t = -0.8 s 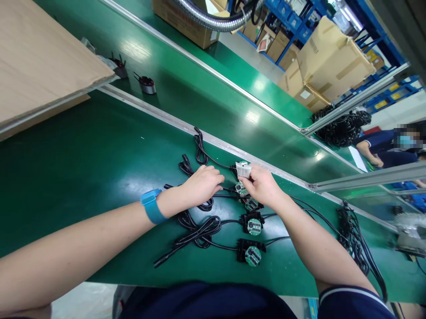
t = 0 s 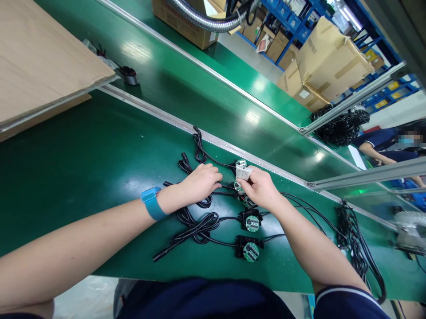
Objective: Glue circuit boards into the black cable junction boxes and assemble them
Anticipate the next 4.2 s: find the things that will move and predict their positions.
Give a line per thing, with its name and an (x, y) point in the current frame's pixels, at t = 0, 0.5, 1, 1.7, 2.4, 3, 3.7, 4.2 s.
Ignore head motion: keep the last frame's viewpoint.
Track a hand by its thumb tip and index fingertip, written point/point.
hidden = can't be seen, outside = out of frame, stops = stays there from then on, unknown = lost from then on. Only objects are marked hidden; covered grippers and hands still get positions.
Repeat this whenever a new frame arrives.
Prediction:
white glue tube: (244, 174) (252, 172) (241, 177) (274, 217) (271, 221) (264, 220) (265, 222) (275, 227)
left hand: (220, 185)/(218, 184) (221, 185)/(216, 186) (220, 185)/(216, 186) (231, 201)/(229, 197) (231, 198)/(226, 199) stops
right hand: (239, 180)/(243, 184) (247, 176)/(251, 184) (236, 182)/(240, 189) (266, 214)/(265, 212) (261, 216)/(261, 211) (253, 213)/(252, 211) (257, 217)/(255, 212) (265, 220)/(264, 217)

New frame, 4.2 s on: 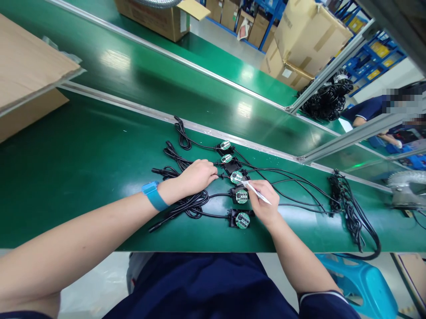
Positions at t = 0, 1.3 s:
white glue tube: (258, 193) (241, 188)
left hand: (218, 176)/(215, 177) (219, 196)/(217, 200)
right hand: (249, 189)/(246, 186) (237, 190)/(238, 196)

